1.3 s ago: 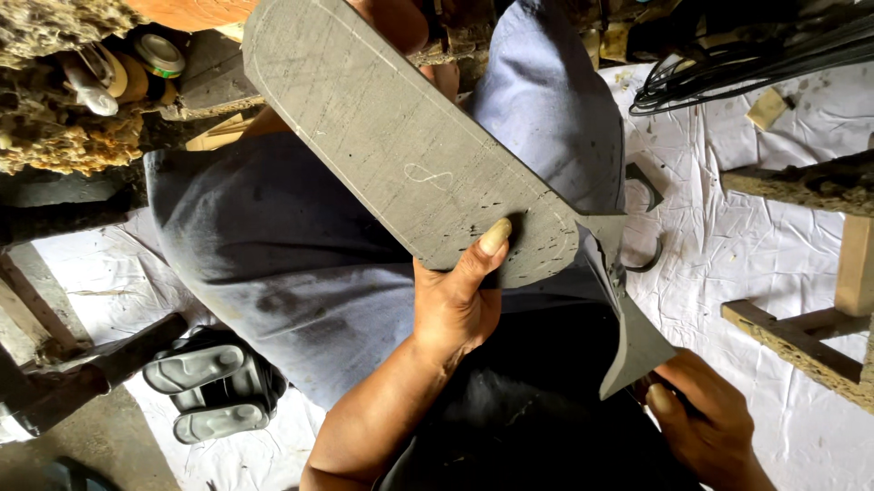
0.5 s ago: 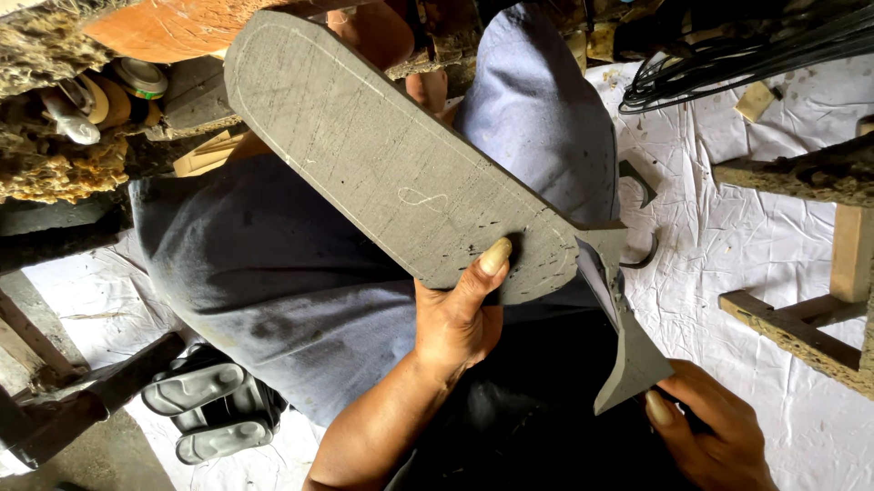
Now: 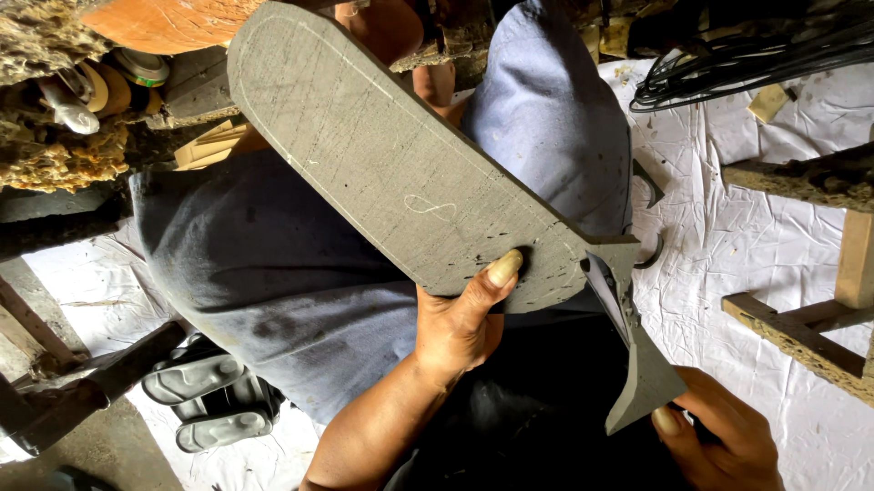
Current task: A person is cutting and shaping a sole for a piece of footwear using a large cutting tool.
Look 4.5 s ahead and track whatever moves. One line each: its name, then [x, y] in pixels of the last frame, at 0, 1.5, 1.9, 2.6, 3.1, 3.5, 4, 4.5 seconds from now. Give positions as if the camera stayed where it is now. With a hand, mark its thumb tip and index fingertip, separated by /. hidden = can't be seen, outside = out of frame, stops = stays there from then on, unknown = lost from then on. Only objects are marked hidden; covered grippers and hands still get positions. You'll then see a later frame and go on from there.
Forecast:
grey rubber sole: [407, 164] [390, 176] [381, 182] [381, 184] [381, 182] [378, 177] stops
long dark-bladed knife: [621, 327] [613, 325] [607, 335] [605, 329] [599, 321] [597, 315] [594, 312] [587, 304]
left hand: [512, 265]/[478, 213] [472, 277]/[450, 236] [461, 271]/[455, 251] [464, 268]/[460, 260] [460, 267]/[455, 249] [455, 265]/[449, 243] [453, 267]/[448, 240] [454, 269]/[440, 233]
right hand: [661, 411]/[647, 387] [662, 387]/[647, 360] [647, 403]/[626, 382] [638, 389]/[622, 364] [629, 380]/[610, 354] [620, 368]/[605, 344] [631, 360]/[609, 346] [622, 355]/[604, 334]

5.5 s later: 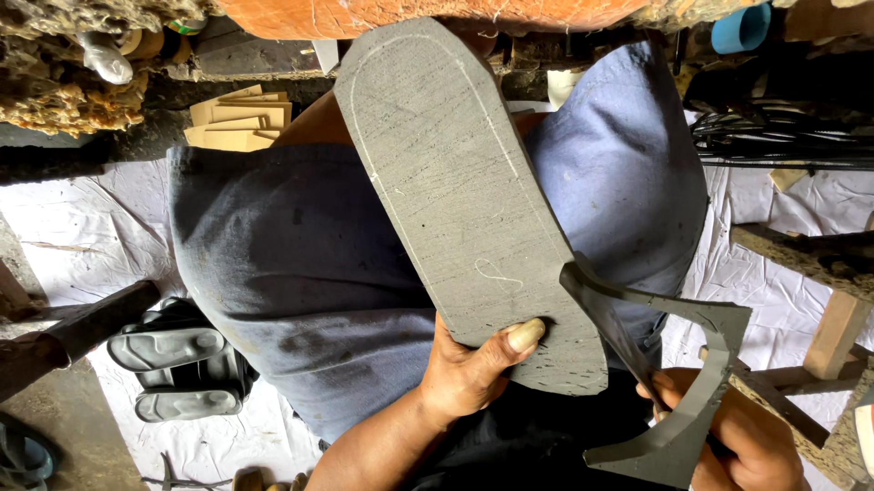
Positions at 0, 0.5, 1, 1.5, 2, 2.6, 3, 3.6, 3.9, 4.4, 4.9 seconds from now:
grey rubber sole: [464, 211] [466, 214] [473, 221] [472, 228] [477, 238] [483, 242] [487, 242] [490, 245] [487, 244] [483, 240] [490, 240]
long dark-bladed knife: [628, 352] [622, 344] [608, 326] [594, 314] [584, 294] [574, 271] [568, 267] [565, 258] [561, 247] [553, 233] [558, 223]
left hand: [534, 330]/[518, 280] [532, 330]/[525, 288] [535, 330]/[528, 297] [535, 334]/[534, 310] [536, 331]/[536, 312] [543, 332]/[548, 306] [550, 332]/[560, 295] [552, 335]/[565, 301] [550, 333]/[566, 309] [546, 332]/[560, 283] [510, 319]/[506, 242]
right hand: [670, 410]/[658, 373] [674, 404]/[646, 378] [659, 387]/[647, 359] [661, 380]/[644, 345] [639, 364]/[620, 335] [632, 348]/[608, 325] [624, 351]/[604, 319] [626, 347]/[608, 305] [625, 335]/[601, 295] [620, 310]/[598, 279] [615, 296]/[608, 260]

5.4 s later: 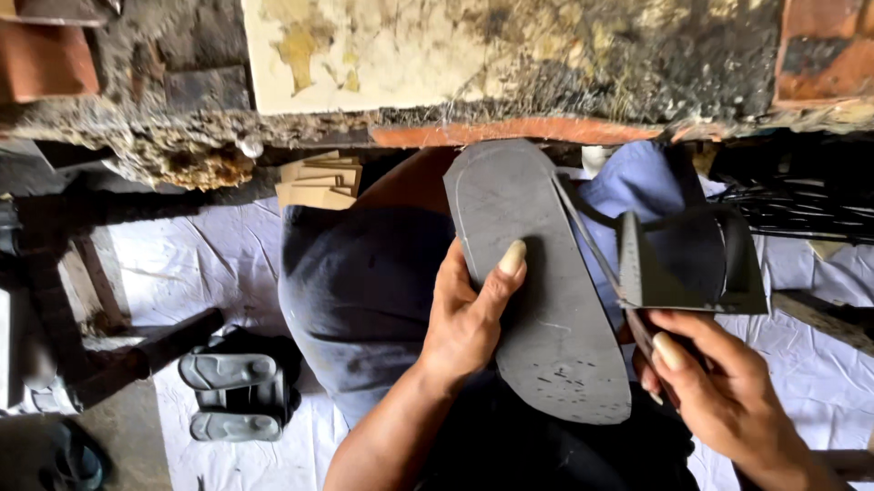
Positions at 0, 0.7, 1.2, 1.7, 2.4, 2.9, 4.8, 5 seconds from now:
grey rubber sole: [537, 282] [533, 277] [525, 265] [520, 259] [507, 255] [498, 253] [466, 250] [462, 248]
long dark-bladed knife: [619, 293] [600, 302] [606, 307] [612, 312] [615, 305] [614, 293] [620, 318] [621, 316]
left hand: [516, 257]/[516, 239] [511, 233]/[509, 221] [514, 228]/[508, 225] [509, 223]/[508, 203] [505, 222]/[506, 205] [497, 220]/[505, 201] [488, 232]/[501, 207] [486, 230]/[498, 207]
right hand: [658, 362]/[643, 321] [640, 363]/[628, 335] [658, 353]/[647, 348] [665, 364]/[649, 364] [687, 373]/[675, 344] [692, 336]/[669, 334] [682, 348]/[649, 360] unknown

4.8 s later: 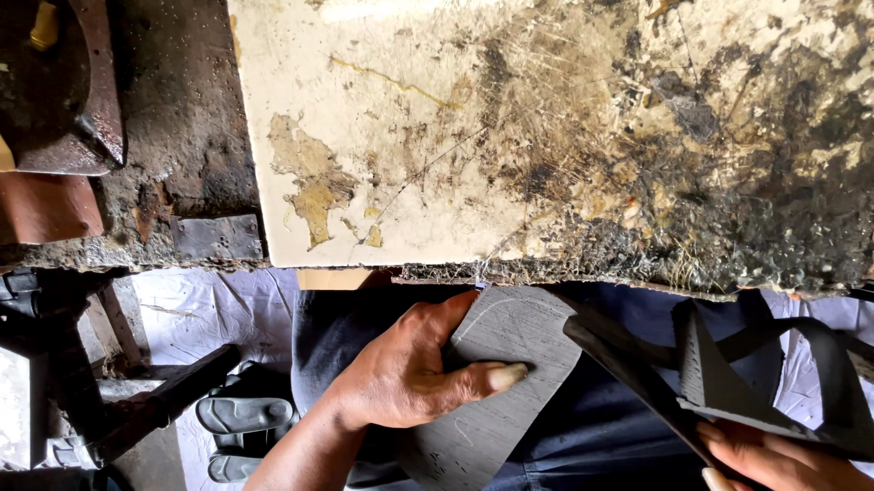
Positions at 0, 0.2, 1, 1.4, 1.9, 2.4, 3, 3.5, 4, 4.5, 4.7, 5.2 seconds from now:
grey rubber sole: [489, 389] [485, 386] [459, 377] [456, 376] [455, 376] [443, 478] [490, 437] [436, 329] [444, 326] [440, 328] stops
long dark-bladed knife: [649, 393] [650, 391] [656, 383] [654, 382] [662, 380] [689, 409] outside [636, 398] [644, 402] [647, 401] [650, 400] [658, 396]
left hand: [514, 377]/[525, 329] [511, 375]/[522, 330] [493, 372]/[515, 316] [492, 369]/[516, 314] [485, 372]/[509, 330] outside/[496, 452] [562, 489]/[567, 402] [525, 330]/[511, 290] [518, 334]/[476, 276] [518, 341]/[470, 283] [517, 342]/[473, 289] [522, 346]/[480, 293]

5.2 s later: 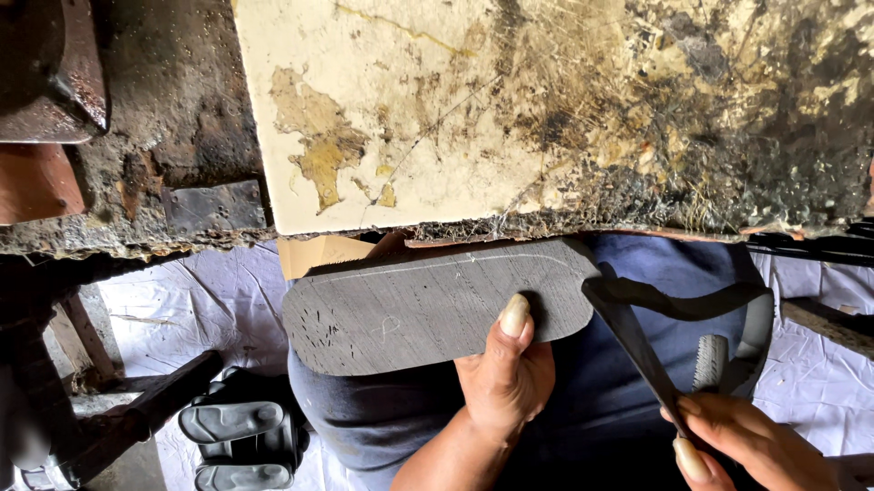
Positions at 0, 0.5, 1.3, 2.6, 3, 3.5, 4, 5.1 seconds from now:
grey rubber sole: [437, 308] [438, 309] [436, 308] [658, 389] [675, 382] [713, 391] [707, 388] [659, 380]
long dark-bladed knife: [646, 363] [652, 356] hidden [714, 397] [700, 442] outside outside outside
left hand: [521, 313]/[475, 265] [524, 315]/[481, 272] [525, 315]/[491, 270] outside/[740, 449] outside/[753, 452] outside/[774, 418] outside/[765, 394] outside/[746, 447]
right hand: [701, 459]/[670, 412] [702, 430]/[688, 387] unknown

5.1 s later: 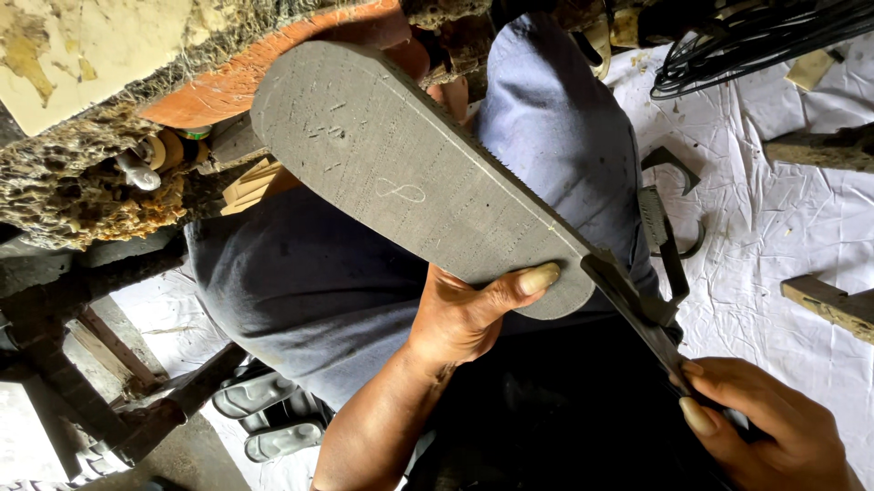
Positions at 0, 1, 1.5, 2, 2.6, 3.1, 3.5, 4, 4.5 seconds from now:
grey rubber sole: [421, 180] [399, 208] [386, 202] [381, 200] [375, 196] stops
long dark-bladed knife: [647, 333] [595, 299] [624, 317] [620, 313] [616, 309] [612, 309] [606, 305] [596, 300] [605, 307]
left hand: [550, 281]/[529, 222] [436, 255]/[423, 217] [432, 238]/[437, 235] [433, 233]/[438, 260] [440, 231]/[424, 281] [438, 232]/[429, 275] stops
right hand: [687, 412]/[695, 378] [635, 365]/[630, 343] [665, 389]/[658, 357] [659, 384]/[654, 356] [656, 374]/[654, 352] [649, 368]/[649, 351] [641, 365]/[645, 345] [640, 365]/[641, 337] [651, 368]/[645, 335]

